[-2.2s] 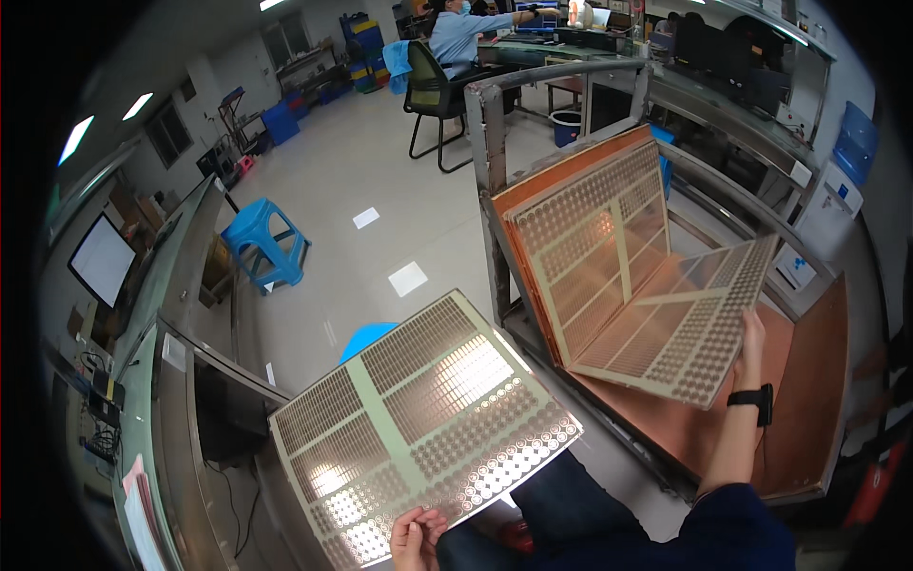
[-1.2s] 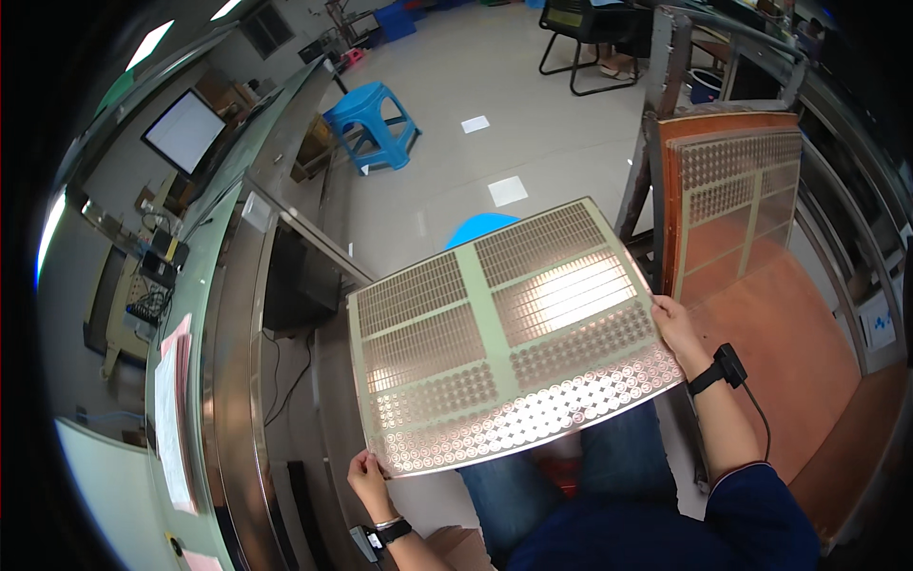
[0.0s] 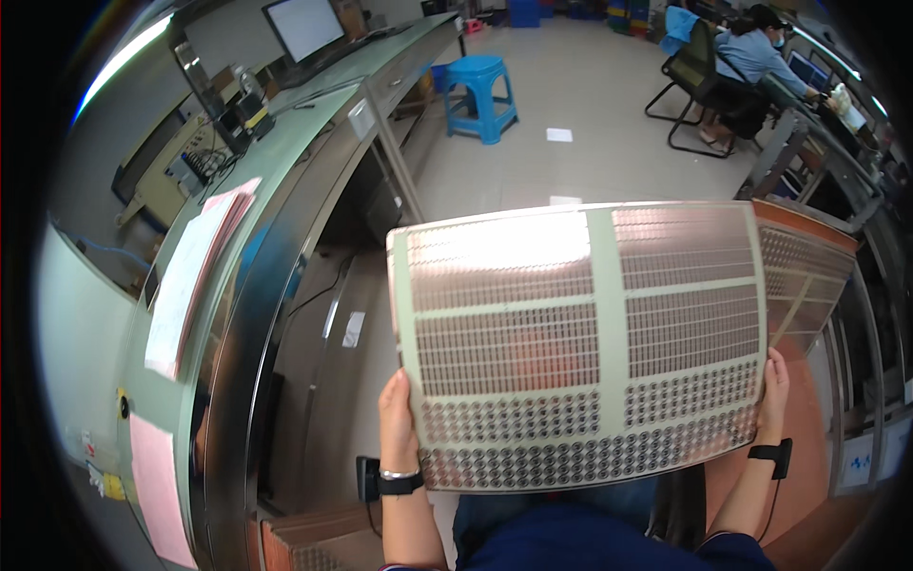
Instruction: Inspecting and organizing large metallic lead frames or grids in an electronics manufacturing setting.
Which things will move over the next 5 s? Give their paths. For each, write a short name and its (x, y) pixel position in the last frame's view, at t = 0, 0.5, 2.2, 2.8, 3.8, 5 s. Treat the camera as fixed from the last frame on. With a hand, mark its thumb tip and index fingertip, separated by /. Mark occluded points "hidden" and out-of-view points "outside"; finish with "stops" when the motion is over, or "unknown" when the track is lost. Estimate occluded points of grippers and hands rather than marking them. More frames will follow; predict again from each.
copper and green patterned panel: (592, 347) (584, 331) (578, 320) (576, 331) (568, 289) (610, 245)
left hand: (399, 373)/(419, 368) (373, 388)/(394, 388) (522, 425)/(534, 414) (454, 421)/(472, 425) (428, 434)/(456, 439) (383, 409)/(413, 381)
right hand: (771, 359)/(765, 348) (766, 350)/(762, 350) (710, 394)/(700, 379) (706, 386)/(689, 383) (718, 385)/(710, 388) (744, 321)/(728, 301)

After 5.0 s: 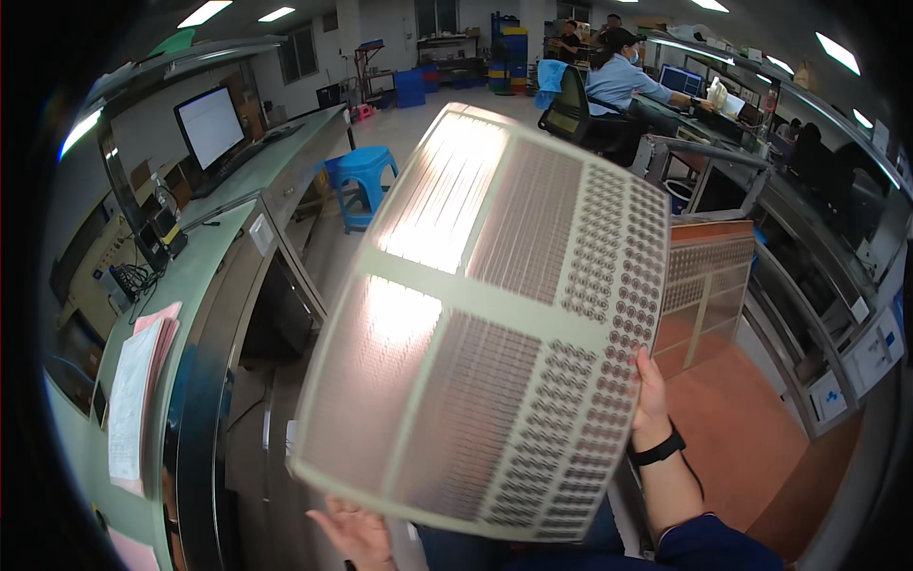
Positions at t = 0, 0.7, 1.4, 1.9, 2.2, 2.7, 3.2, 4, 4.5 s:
copper and green patterned panel: (485, 325) (485, 364) (483, 374) (471, 389) (463, 371) (470, 355) (464, 401) (455, 406) (458, 434)
left hand: (325, 508)/(345, 479) (357, 493)/(358, 479) (310, 505)/(347, 475) (307, 514)/(339, 491) (311, 502)/(337, 489) (319, 507)/(328, 495) (295, 512)/(307, 507) (297, 518)/(304, 511) (347, 500)/(348, 497)
right hand: (640, 350)/(619, 337) (688, 319)/(676, 306) (681, 316)/(671, 304) (674, 338)/(663, 322) (695, 338)/(670, 325) (704, 346)/(672, 331) (663, 382)/(653, 392) (649, 393)/(646, 402) (598, 367)/(586, 372)

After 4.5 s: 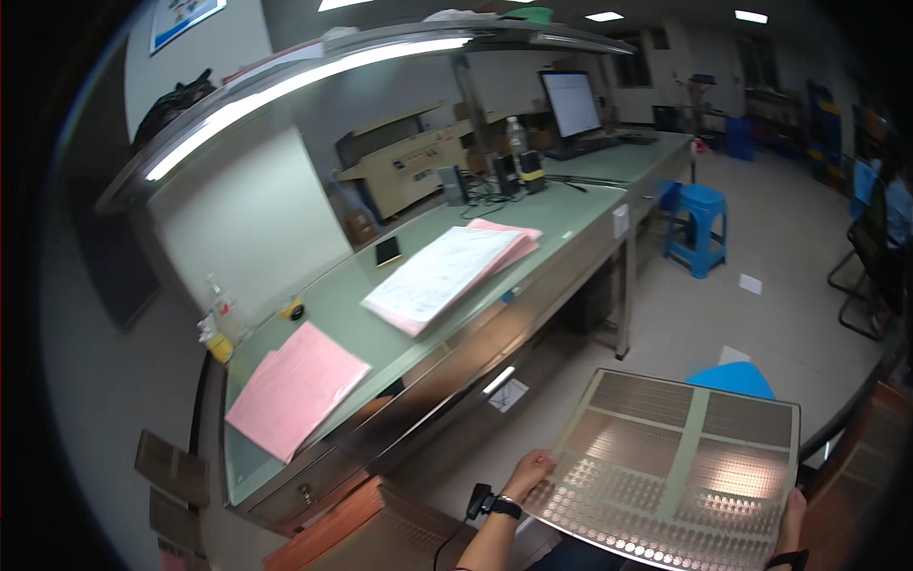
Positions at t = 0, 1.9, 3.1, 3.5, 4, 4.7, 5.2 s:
copper and green patterned panel: (673, 468) hidden (657, 414) (656, 434) stops
left hand: (551, 455)/(550, 454) (257, 437)/(252, 428) (264, 470)/(253, 456) (278, 464)/(263, 452) (269, 450)/(258, 443) (276, 453)/(266, 447) (278, 462)/(265, 451)

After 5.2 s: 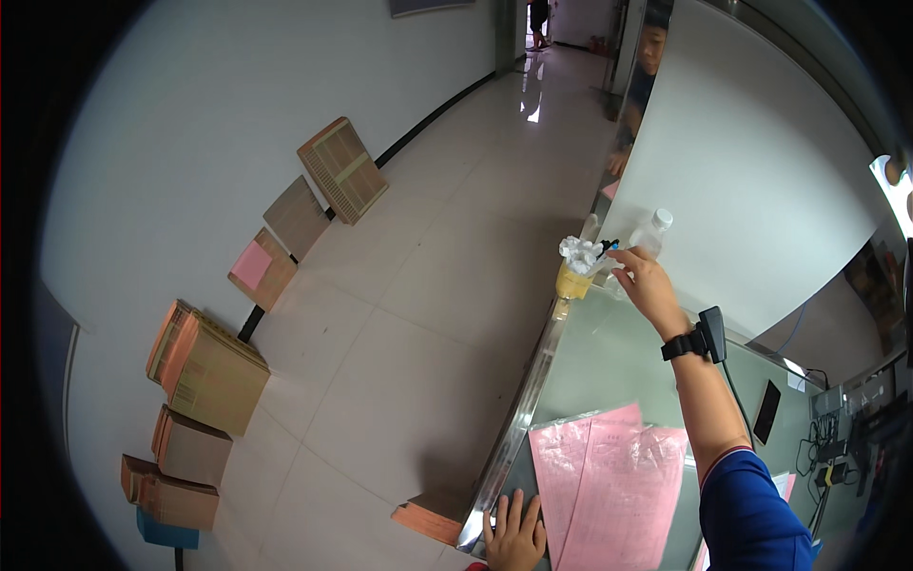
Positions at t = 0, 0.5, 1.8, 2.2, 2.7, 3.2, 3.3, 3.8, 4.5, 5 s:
slim white pen-like tool: hidden (611, 249) (728, 548) outside outside outside outside outside outside outside
left hand: (541, 524)/(537, 499) (541, 525)/(536, 500) (516, 520)/(512, 498) outside outside outside outside outside outside outside
right hand: (618, 270)/(614, 257) (620, 256)/(618, 251) (753, 507)/(747, 509) outside outside outside outside outside outside outside

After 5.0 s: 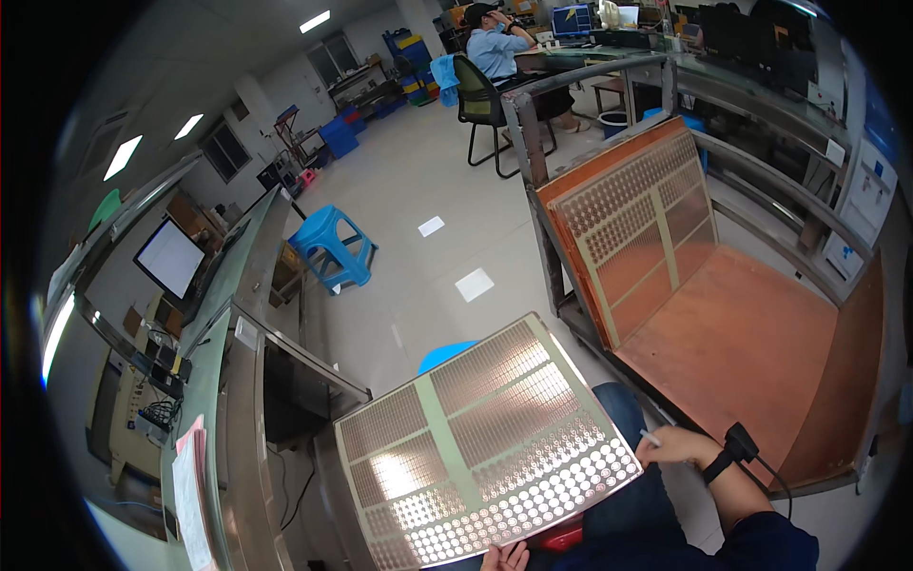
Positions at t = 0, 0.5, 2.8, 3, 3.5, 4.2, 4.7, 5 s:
copper and green patterned panel: (478, 450) (481, 463) hidden hidden hidden (507, 447) (517, 425) (491, 431)
slim white pen-like tool: (652, 440) (629, 363) (579, 363) (580, 363) (576, 362) (584, 371) (661, 392) (620, 398)
left hand: (494, 547)/(507, 540) outside/(518, 570) unknown
right hand: (639, 455)/(640, 459) (630, 338)/(614, 360) (563, 358)/(559, 348) (564, 356)/(559, 347) (561, 356)/(557, 348) (567, 366)/(562, 356) (647, 383)/(638, 379) (607, 397)/(603, 385)

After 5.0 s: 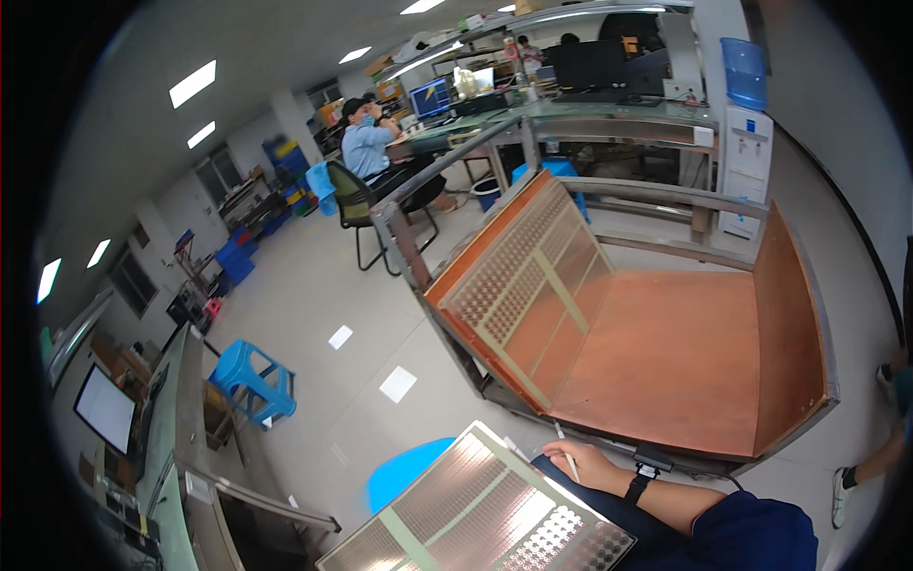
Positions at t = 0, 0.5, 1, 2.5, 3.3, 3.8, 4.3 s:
copper and green patterned panel: (464, 521) (466, 546) (456, 500) (471, 490) (457, 476) (439, 496) (452, 485)
slim white pen-like tool: (568, 454) (560, 449) (581, 360) hidden hidden (662, 376) (648, 400)
right hand: (555, 458)/(546, 449) (544, 457)/(539, 446) (559, 362)/(545, 360) (662, 345)/(641, 342) (656, 356)/(642, 353) (636, 375)/(623, 357) (614, 403)/(593, 369)

